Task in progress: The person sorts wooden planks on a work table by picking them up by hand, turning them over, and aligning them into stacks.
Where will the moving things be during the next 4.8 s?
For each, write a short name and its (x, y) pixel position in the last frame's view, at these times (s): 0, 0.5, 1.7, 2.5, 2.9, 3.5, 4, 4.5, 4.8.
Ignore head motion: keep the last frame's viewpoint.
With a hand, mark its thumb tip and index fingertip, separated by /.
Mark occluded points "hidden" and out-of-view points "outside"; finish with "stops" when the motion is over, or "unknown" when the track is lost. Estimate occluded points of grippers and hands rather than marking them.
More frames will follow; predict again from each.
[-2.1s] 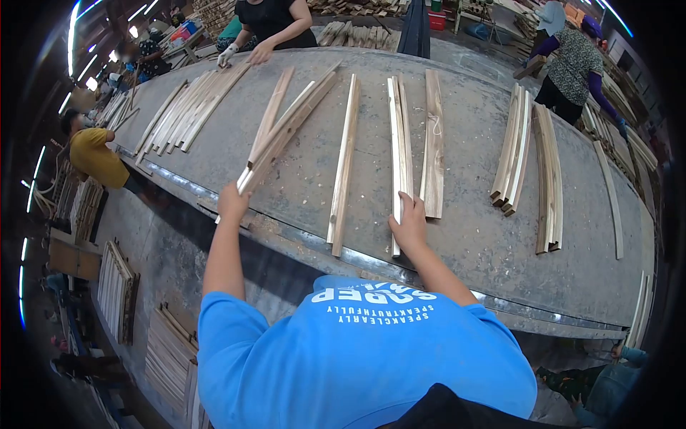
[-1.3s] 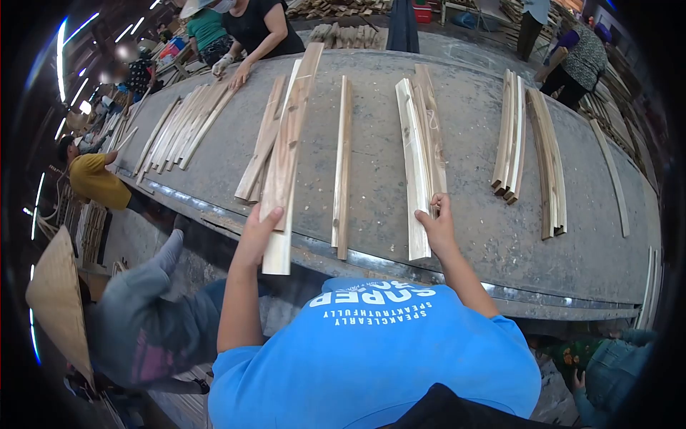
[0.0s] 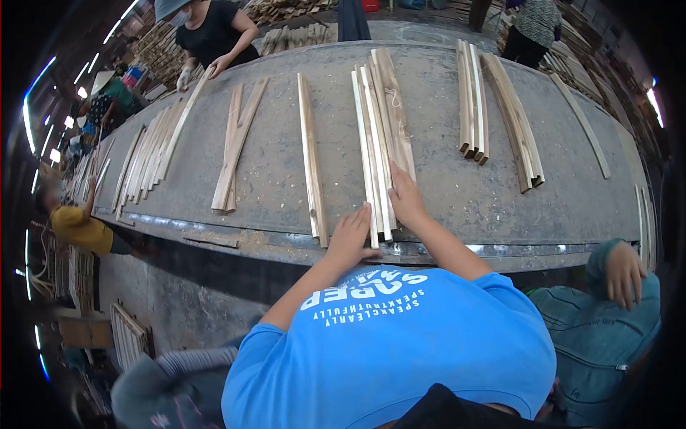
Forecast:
pair of pale wooden planks: (369, 150) (359, 142) (338, 115) (344, 122) stops
bundle of pale wooden planks: (383, 145) (376, 143) (346, 114) (337, 122) stops
pale knotted wooden plank: (307, 156) (307, 156) (307, 156) (297, 151) (293, 157) (287, 159) (287, 159) (291, 157) (280, 166)
long brown wooden plank: (314, 161) (314, 161) (314, 161) (306, 156) (303, 162) (297, 163) (297, 163) (300, 161) (285, 170)
pinkish wooden plank: (240, 137) (240, 137) (201, 137) (199, 154) (188, 166) (205, 167) (199, 163) (243, 175) (254, 170)
left hand: (380, 252)/(368, 204) (384, 234)/(365, 197) (241, 193)/(216, 173) (218, 199)/(204, 193) (191, 196)/(205, 196) (219, 201)/(225, 194) (226, 207)/(222, 189) (265, 226)/(258, 205) (277, 226)/(272, 208)
right hand: (392, 191)/(392, 159) (383, 198)/(389, 167) (349, 157)/(364, 123) (305, 199)/(304, 169) (312, 201)/(324, 174) (322, 182)/(337, 164) (319, 178)/(330, 152) (304, 211)/(310, 180) (280, 219)/(286, 189)

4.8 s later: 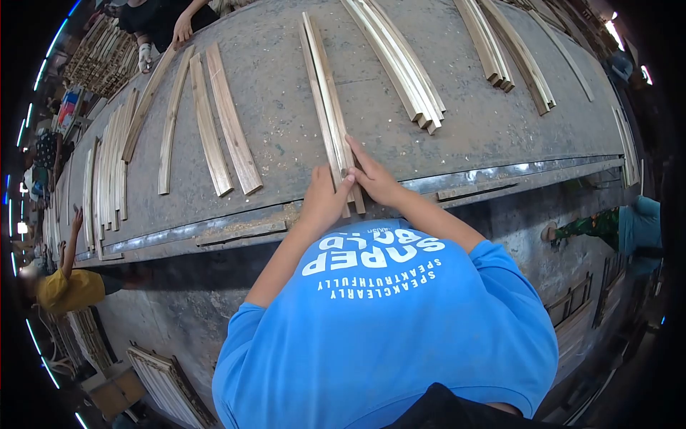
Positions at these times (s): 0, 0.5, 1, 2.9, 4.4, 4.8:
pale knotted wooden plank: (330, 109) (327, 119) (326, 117) (258, 125) (338, 101) (344, 100)
long brown wooden plank: (339, 114) (347, 117) (344, 115) (315, 118) (331, 91) (334, 93)
pinkish wooden plank: (322, 114) (316, 121) (315, 120) (299, 121) (347, 101) (358, 102)
light tan wooden plank: (206, 125) (206, 125) (206, 125) (206, 125) (202, 111) (206, 106)
reddish knotted wooden plank: (229, 119) (229, 119) (229, 119) (229, 119) (217, 113) (220, 110)
left hand: (352, 183)/(332, 164) (342, 191)/(323, 167) (342, 193)/(321, 165) (169, 228)/(205, 188) (253, 167)/(220, 145) (261, 171)/(222, 151)
right hand: (350, 175)/(350, 136) (362, 173)/(362, 128) (358, 174)/(354, 131) (332, 105)/(305, 72) (325, 127)/(330, 75) (332, 123)/(330, 82)

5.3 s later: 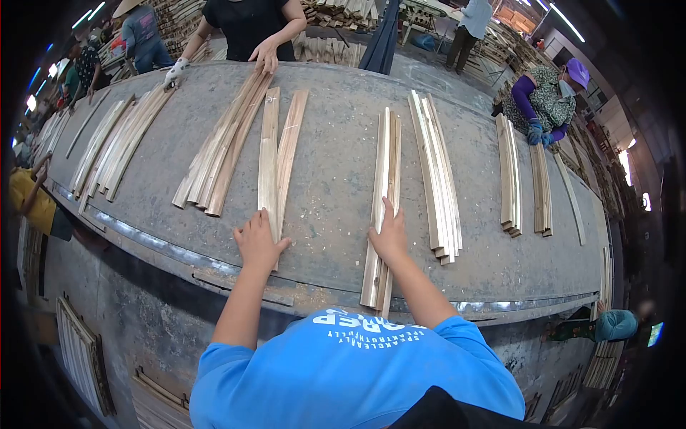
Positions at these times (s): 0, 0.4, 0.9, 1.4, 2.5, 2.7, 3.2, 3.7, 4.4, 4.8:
pale knotted wooden plank: (379, 204) (379, 204) (379, 204) (379, 204) (379, 204) (379, 204) (343, 206) (354, 205) (376, 207) (377, 202)
pinkish wooden plank: (387, 207) (387, 207) (387, 207) (387, 207) (387, 207) (387, 207) (351, 204) (363, 206) (382, 209) (383, 205)
light tan wooden plank: (268, 161) (263, 158) (287, 150) (312, 177) (376, 183) (341, 181) (406, 228) (399, 224) (394, 216) (394, 211)
left hand: (283, 244)/(261, 210) (279, 242)/(255, 212) (277, 219)/(253, 193) (294, 228)/(307, 226) (273, 271)/(284, 243) (296, 280)/(295, 253) (329, 301)/(322, 279) (357, 292)/(350, 270) (328, 242)/(314, 224) (264, 222)/(248, 214)
right hand: (373, 231)/(388, 197) (373, 230)/(388, 197) (373, 230)/(388, 197) (374, 231)/(393, 197) (412, 197)/(431, 167) (391, 242)/(410, 211) (363, 258)/(378, 229) (384, 249)/(408, 228) (368, 254)/(382, 217) (370, 253)/(382, 217)

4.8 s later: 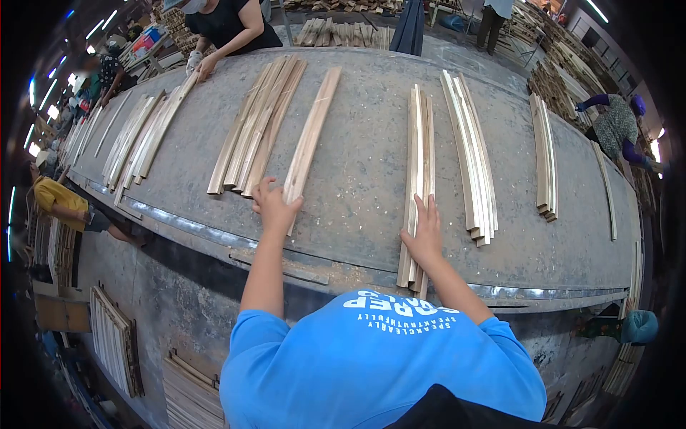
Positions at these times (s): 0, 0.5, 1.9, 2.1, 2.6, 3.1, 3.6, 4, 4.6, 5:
reddish knotted wooden plank: (308, 145) (285, 128) (303, 131) (301, 124) (297, 128) (304, 119) (315, 147) (313, 134) (320, 141) (319, 135)
bunch of tan wooden planks: (267, 125) (267, 119) (275, 121) (275, 121) (276, 117) (289, 115) (300, 135) (294, 128) (307, 130) (308, 130)
left hand: (300, 201)/(284, 194) (278, 181)/(231, 163) (274, 204)/(259, 195) (270, 187)/(254, 181) (273, 179)/(234, 163) (274, 183)/(258, 168) (277, 220)/(262, 207) (267, 190)/(247, 174) (283, 197)/(255, 178) (281, 197)/(259, 183)

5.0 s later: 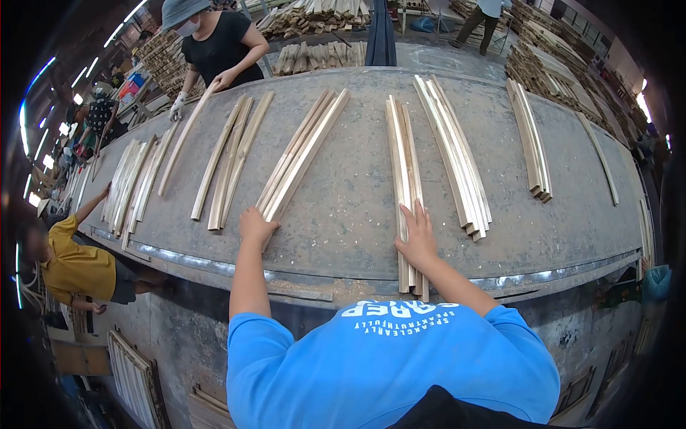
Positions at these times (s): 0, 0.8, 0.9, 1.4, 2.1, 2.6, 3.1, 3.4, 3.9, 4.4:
reddish knotted wooden plank: (304, 161) (251, 170) (250, 169) (254, 169) (265, 166) (294, 175) (295, 176) (295, 176) (298, 171) (286, 174)
bunch of tan wooden planks: (293, 158) (237, 167) (237, 167) (241, 167) (253, 171) (277, 184) (279, 186) (278, 185) (277, 178) (272, 180)
left hand: (277, 225)/(255, 214) (240, 225)/(217, 217) (240, 227)/(216, 214) (249, 224)/(225, 214) (266, 217)/(238, 213) (304, 215)/(267, 212) (279, 222)/(272, 227) (272, 223)/(269, 227) (322, 216)/(277, 195) (304, 228)/(263, 207)

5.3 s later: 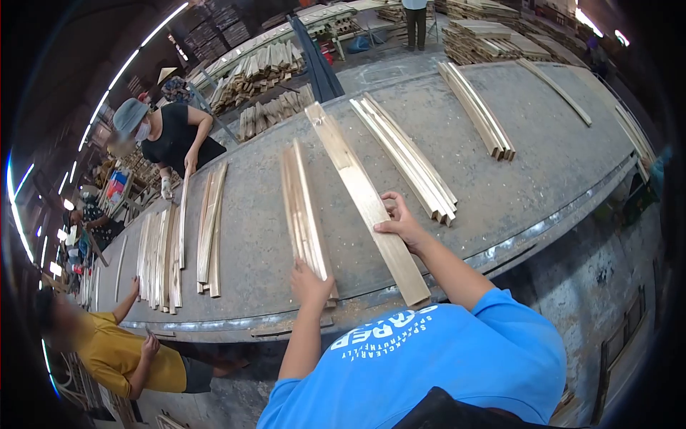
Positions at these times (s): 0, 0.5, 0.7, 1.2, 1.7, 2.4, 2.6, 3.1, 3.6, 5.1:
pale knotted wooden plank: (367, 198) (458, 158) (493, 178) (504, 177) (418, 189) (453, 196) (496, 180) (504, 224) (481, 203) (478, 197)
long brown wooden plank: (373, 201) (464, 162) (498, 182) (510, 179) (425, 191) (460, 197) (506, 183) (515, 222) (493, 200) (488, 195)
pinkish wooden plank: (370, 199) (461, 160) (495, 180) (507, 178) (421, 190) (456, 196) (500, 181) (509, 223) (487, 202) (484, 196)
light tan wooden plank: (376, 202) (467, 163) (502, 184) (514, 179) (429, 190) (464, 197) (510, 184) (519, 220) (498, 199) (493, 194)
reddish knotted wooden plank: (314, 214) (362, 155) (361, 155) (359, 161) (365, 168) stops
bunch of tan wooden planks: (301, 220) (350, 158) (349, 158) (349, 167) (353, 174) stops
short tan wooden plank: hidden hidden hidden hidden (317, 182) (317, 182) (317, 182) (317, 182) (316, 179) (333, 178)
thin pale wooden plank: hidden hidden hidden hidden hidden hidden hidden (289, 201) (289, 201) (307, 165)
left hand: (330, 277)/(294, 260) (378, 203)/(344, 184) (379, 203)/(346, 183) (379, 210)/(347, 193) (356, 289)/(323, 278) (389, 300)/(372, 283) (405, 285)/(390, 267) (420, 253)/(406, 232) (343, 237)/(330, 227) (300, 225)/(291, 221)
right hand: (375, 229)/(382, 197) (458, 231)/(477, 188) (484, 241)/(507, 205) (497, 232)/(515, 198) (433, 228)/(440, 185) (467, 223)/(475, 194) (505, 222)/(515, 200) (517, 269)/(524, 251) (496, 242)/(498, 221) (492, 234)/(494, 212)

